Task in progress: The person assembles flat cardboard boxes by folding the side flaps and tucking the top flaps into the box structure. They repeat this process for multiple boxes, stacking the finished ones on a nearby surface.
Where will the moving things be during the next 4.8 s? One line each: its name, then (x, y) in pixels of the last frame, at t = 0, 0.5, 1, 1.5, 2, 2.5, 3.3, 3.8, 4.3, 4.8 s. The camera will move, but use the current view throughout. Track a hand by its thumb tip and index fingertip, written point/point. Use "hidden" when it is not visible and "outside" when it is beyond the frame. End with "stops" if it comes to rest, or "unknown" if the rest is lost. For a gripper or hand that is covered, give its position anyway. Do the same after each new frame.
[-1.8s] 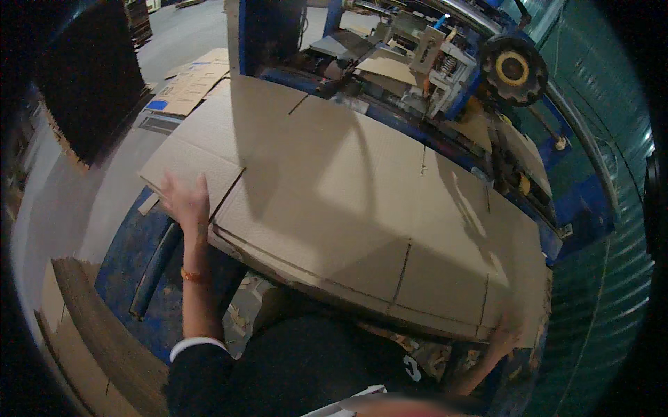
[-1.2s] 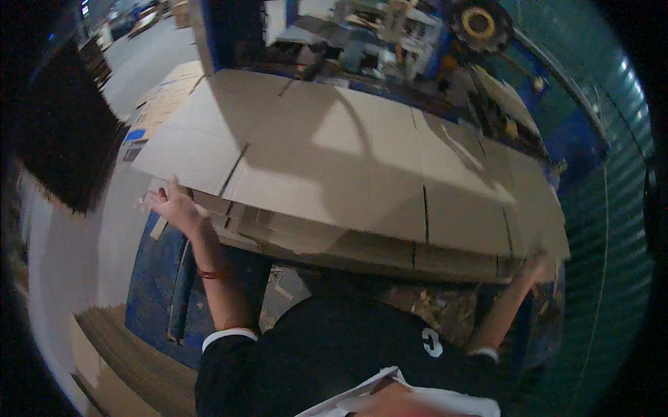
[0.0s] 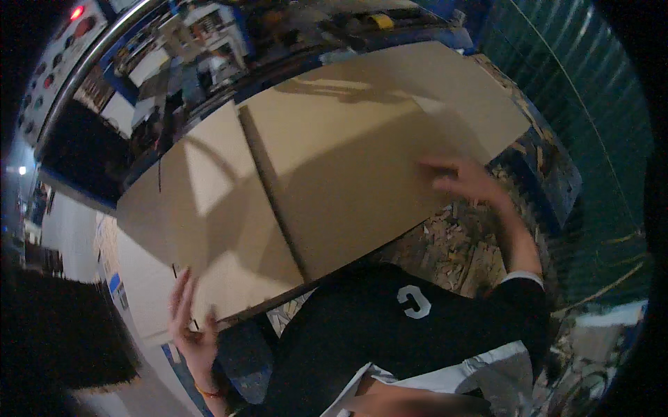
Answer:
flat brown cardboard box blank: (303, 188) (292, 189) (291, 187) (306, 181) (301, 176) (272, 129) (276, 92) (276, 92) hidden hidden
flat brown cardboard box blank: (470, 104) (470, 104) (470, 104) (470, 104) (470, 104) (470, 104) (470, 104) (290, 166) (289, 165) (295, 181)
left hand: (216, 313)/(200, 282) (159, 243)/(157, 241) (172, 214)/(173, 221) (173, 212)/(173, 220) (239, 270)/(202, 231) (226, 229)/(207, 205) (156, 303)/(151, 316) (136, 341)/(134, 336) (116, 305)/(120, 297) (250, 292)/(253, 262)
right hand: (432, 180)/(423, 160) (316, 147)/(317, 154) (262, 175)/(276, 182) (268, 184)/(285, 181) (418, 221)/(389, 175) (396, 162)/(378, 123) (438, 135)/(445, 108) (407, 122)/(409, 94) (522, 107)/(524, 99) (422, 222)/(408, 219)

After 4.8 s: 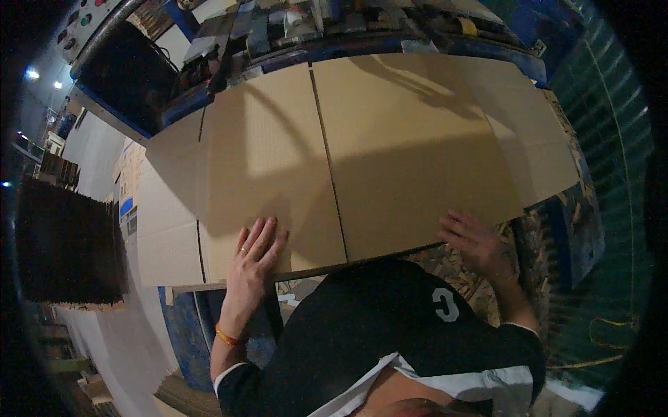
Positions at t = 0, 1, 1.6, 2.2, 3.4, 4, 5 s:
flat brown cardboard box blank: (350, 162) (340, 76) (340, 76) hidden hidden hidden hidden
flat brown cardboard box blank: (527, 141) (527, 141) (408, 139) (348, 147) (343, 89) (342, 33) hidden
flat brown cardboard box blank: hidden hidden hidden (350, 231) (350, 231) (350, 231) (346, 139)
left hand: (269, 257)/(281, 229) (167, 225)/(155, 227) (131, 255)/(137, 248) (108, 208)/(112, 207) (253, 163)/(262, 133) (188, 152)/(163, 145) (94, 204)/(101, 198)
right hand: (456, 240)/(445, 232) (483, 148)/(503, 128) (530, 161)/(551, 169) (557, 161)/(570, 167) (431, 141)/(422, 118) (429, 115)/(434, 100) (546, 158)/(561, 168)

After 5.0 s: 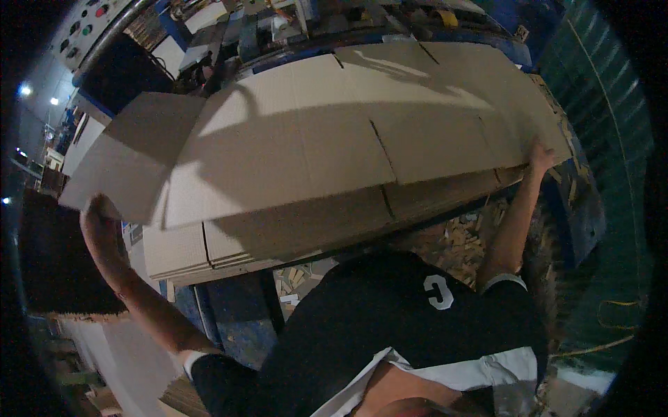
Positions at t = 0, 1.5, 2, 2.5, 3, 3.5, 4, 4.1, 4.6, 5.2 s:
flat brown cardboard box blank: (334, 130) (318, 55) hidden hidden hidden hidden hidden hidden hidden hidden
flat brown cardboard box blank: (344, 214) (344, 214) (353, 125) (333, 146) (337, 142) (322, 67) (322, 74) (322, 74) (320, 41) hidden
flat brown cardboard box blank: hidden hidden hidden (348, 161) (348, 161) (348, 161) (348, 161) (348, 161) (348, 161) (337, 124)
left hand: (98, 202)/(104, 197) (246, 93)/(243, 69) (149, 241)/(143, 252) (136, 252)/(133, 243) (263, 234)/(277, 207) (248, 120)/(246, 91) (156, 251)/(145, 260) (157, 252)/(146, 264) (140, 246)/(132, 243) (132, 247)/(123, 243)
right hand: (536, 137)/(551, 145) (391, 84)/(390, 60) (529, 137)/(543, 142) (554, 158)/(568, 144) (447, 206)/(433, 197) (390, 102)/(384, 78) (507, 156)/(529, 148) (498, 148)/(517, 138) (405, 91)/(417, 65) (543, 128)/(551, 127)

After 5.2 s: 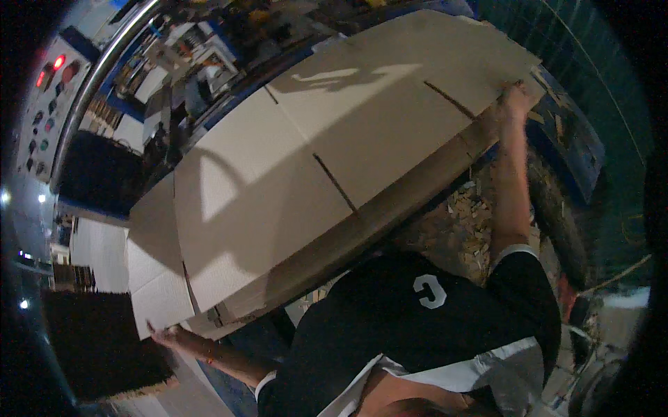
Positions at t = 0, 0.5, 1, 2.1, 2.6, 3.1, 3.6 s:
flat brown cardboard box blank: (303, 146) (329, 171) (299, 133) hidden hidden hidden hidden
flat brown cardboard box blank: (350, 229) (350, 229) (350, 229) (315, 152) (309, 179) (301, 160) (260, 98)
left hand: (154, 321)/(146, 319) (266, 291)/(262, 266) (234, 245)/(222, 214) (167, 312)/(160, 327) (175, 316)/(173, 306) (252, 282)/(248, 250) (212, 187)/(202, 160)
right hand: (506, 77)/(514, 73) (448, 200)/(430, 194) (402, 148)/(385, 125) (488, 99)/(512, 94) (505, 139)/(507, 115) (429, 190)/(407, 177) (355, 89)/(343, 76)

